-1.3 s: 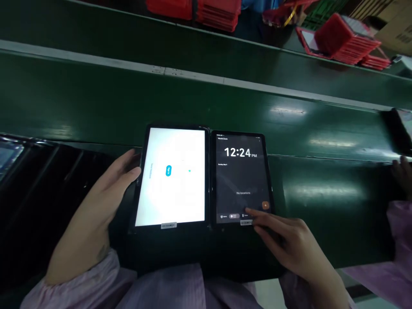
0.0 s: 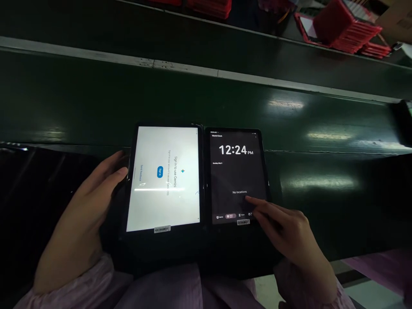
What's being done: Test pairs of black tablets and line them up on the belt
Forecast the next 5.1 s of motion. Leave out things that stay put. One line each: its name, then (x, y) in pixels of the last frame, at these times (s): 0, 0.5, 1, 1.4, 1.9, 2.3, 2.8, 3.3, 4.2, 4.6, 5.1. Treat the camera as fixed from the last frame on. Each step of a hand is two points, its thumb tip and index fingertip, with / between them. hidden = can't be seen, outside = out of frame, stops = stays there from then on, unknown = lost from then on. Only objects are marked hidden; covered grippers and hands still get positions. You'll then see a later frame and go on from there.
left hand: (128, 167)/(123, 152) (129, 166)/(123, 151) (112, 163)/(107, 148) (112, 163)/(107, 150) (113, 163)/(107, 149) (113, 164)/(108, 149) (120, 161)/(125, 150) (132, 168)/(128, 150) (147, 167)/(130, 150) (132, 163)/(119, 145) (141, 166)/(124, 147)
right hand: (257, 208)/(246, 214) (244, 205)/(236, 213) (253, 201)/(239, 205) (254, 201)/(249, 214) (261, 194)/(258, 212) (254, 197)/(241, 198) (254, 193)/(244, 183) (250, 195)/(239, 183) (257, 196)/(250, 209) (262, 198)/(252, 206) (262, 195)/(248, 197)

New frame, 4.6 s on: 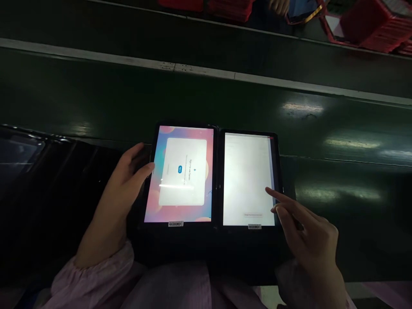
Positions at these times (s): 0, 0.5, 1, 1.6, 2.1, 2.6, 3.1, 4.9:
left hand: (153, 161)/(143, 143) (161, 163)/(146, 145) (152, 166)/(144, 150) (165, 164)/(152, 145) (171, 190)/(141, 153) (171, 182)/(146, 147) (171, 166)/(142, 142) (159, 164)/(150, 151)
right hand: (277, 204)/(266, 212) (278, 202)/(262, 202) (278, 202)/(265, 210) (280, 203)/(270, 213) (282, 202)/(273, 212) (284, 205)/(274, 214) (287, 202)/(275, 211) (287, 197)/(274, 200)

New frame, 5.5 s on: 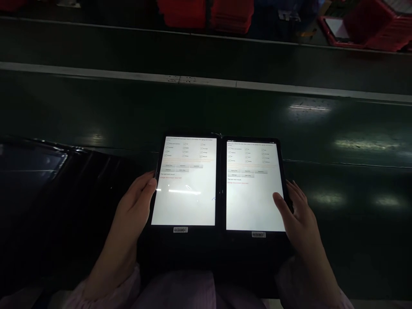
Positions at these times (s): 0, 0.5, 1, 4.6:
black tablet with barcode label: (255, 185) (262, 189) (276, 188) outside
left hand: (153, 177)/(159, 173) (155, 168)/(156, 163) (161, 179)/(162, 167) unknown
right hand: (274, 190)/(272, 180) (283, 199)/(289, 180) (299, 211)/(303, 187) outside

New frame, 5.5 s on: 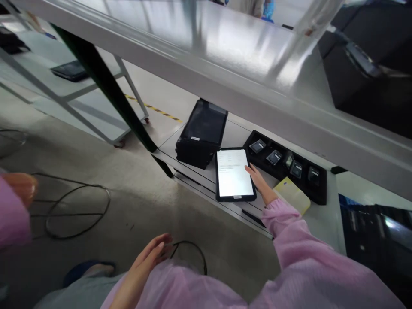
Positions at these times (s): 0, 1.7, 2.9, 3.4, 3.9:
black tablet with barcode label: (234, 174) (233, 169) (232, 173) (207, 162) (183, 152)
stack of black tablets: (203, 132) (197, 123) (175, 96) stops
left hand: (165, 233)/(169, 235) (185, 161)/(186, 162) (185, 160)/(188, 161) (165, 176)/(178, 174) (162, 173)/(165, 171)
right hand: (240, 164)/(241, 162) (196, 165)/(201, 160) (235, 171)/(237, 175) unknown

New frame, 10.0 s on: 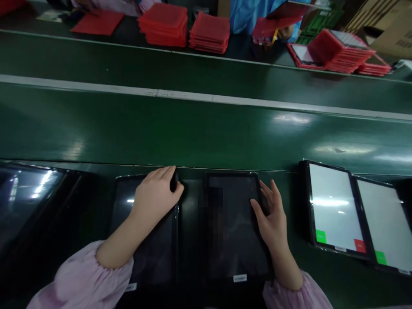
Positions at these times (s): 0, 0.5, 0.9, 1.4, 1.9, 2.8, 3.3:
black tablet with blue wallpaper: (237, 227) (234, 220) (234, 219) (229, 219) (221, 210) stops
black tablet with blue wallpaper: (145, 232) (148, 224) (148, 224) (153, 223) (161, 207) stops
right hand: (252, 197)/(269, 176) (244, 195)/(269, 172) (254, 214)/(267, 192) (249, 219)/(256, 196) (216, 214)/(211, 205) (212, 233)/(215, 243) (212, 237)/(218, 254)

